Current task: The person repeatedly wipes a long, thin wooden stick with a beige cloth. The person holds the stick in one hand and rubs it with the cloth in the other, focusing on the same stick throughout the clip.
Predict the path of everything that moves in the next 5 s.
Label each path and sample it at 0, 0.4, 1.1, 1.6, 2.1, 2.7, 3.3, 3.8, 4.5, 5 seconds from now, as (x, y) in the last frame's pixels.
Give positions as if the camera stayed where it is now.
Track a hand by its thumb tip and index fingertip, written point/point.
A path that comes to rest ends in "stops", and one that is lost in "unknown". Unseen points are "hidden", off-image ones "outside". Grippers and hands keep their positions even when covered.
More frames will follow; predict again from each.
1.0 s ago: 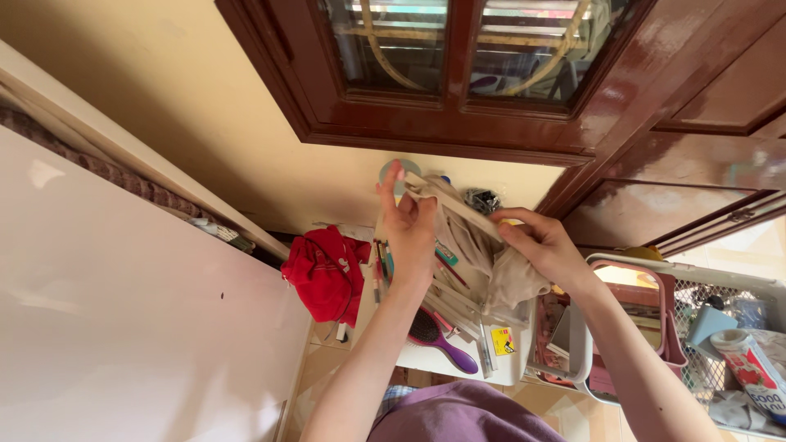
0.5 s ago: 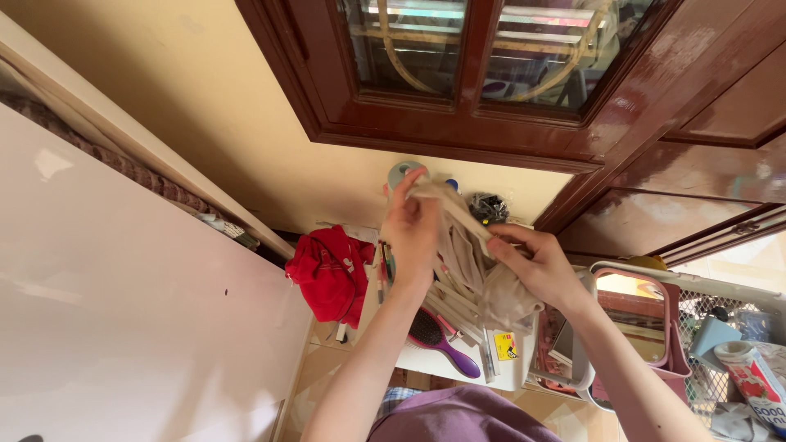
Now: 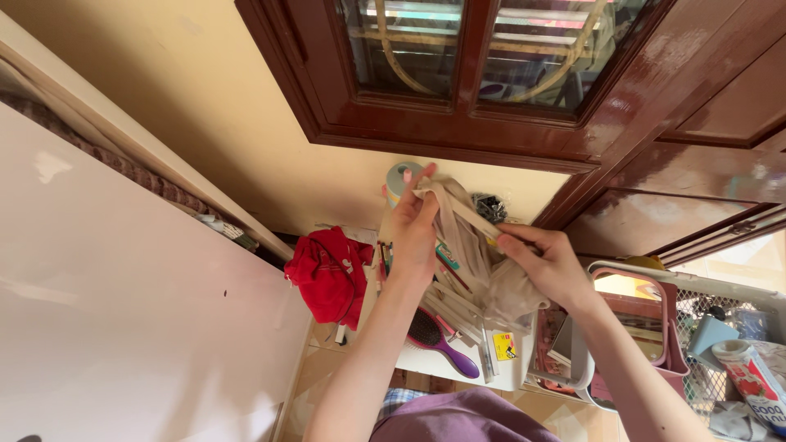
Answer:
long thin wooden stick: (468, 215) (475, 219) (481, 225) (475, 219) (474, 217) (481, 210) (463, 217) (468, 213) (483, 254) (491, 205)
beige cloth: (489, 268) (493, 263) (498, 272) (499, 271) (496, 271) (493, 271) (488, 268) (502, 273) (511, 286) (497, 271)
left hand: (433, 191)/(431, 165) (441, 201)/(438, 165) (437, 190)/(443, 181) (439, 192)/(441, 173) (446, 200)/(441, 168) (424, 197)/(427, 174) (440, 198)/(436, 173) (458, 222)/(442, 179) (458, 264)/(481, 208) (414, 214)/(413, 186)
right hand: (505, 243)/(497, 231) (516, 244)/(496, 246) (516, 238)/(494, 253) (510, 238)/(489, 250) (505, 237)/(485, 250) (516, 233)/(486, 237) (490, 254)/(487, 241) (501, 234)/(493, 228) (523, 227)/(514, 230) (540, 219)/(530, 214)

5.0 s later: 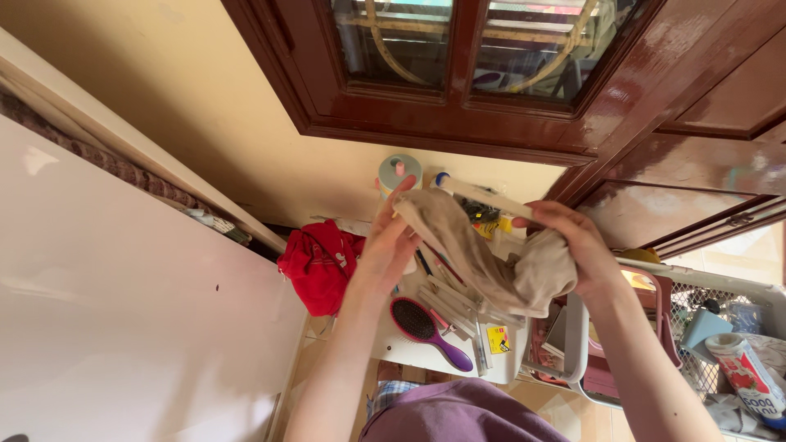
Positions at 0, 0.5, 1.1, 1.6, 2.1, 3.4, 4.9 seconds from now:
long thin wooden stick: (490, 198) (473, 217) (476, 219) (464, 204) (468, 209) (471, 204) (460, 207)
beige cloth: (496, 265) (495, 271) (494, 271) (491, 263) (490, 265) (491, 262) (479, 260)
left hand: (411, 207)/(411, 178) (454, 211)/(433, 174) (436, 198)/(439, 174) (450, 201)/(422, 161) (452, 206)/(432, 161) (444, 207)/(423, 157) (432, 190)/(423, 155)
right hand: (540, 212)/(530, 207) (516, 232)/(506, 240) (517, 232)/(507, 239) (502, 234)/(492, 222) (505, 237)/(497, 225) (503, 233)/(501, 214) (488, 242)/(489, 221)

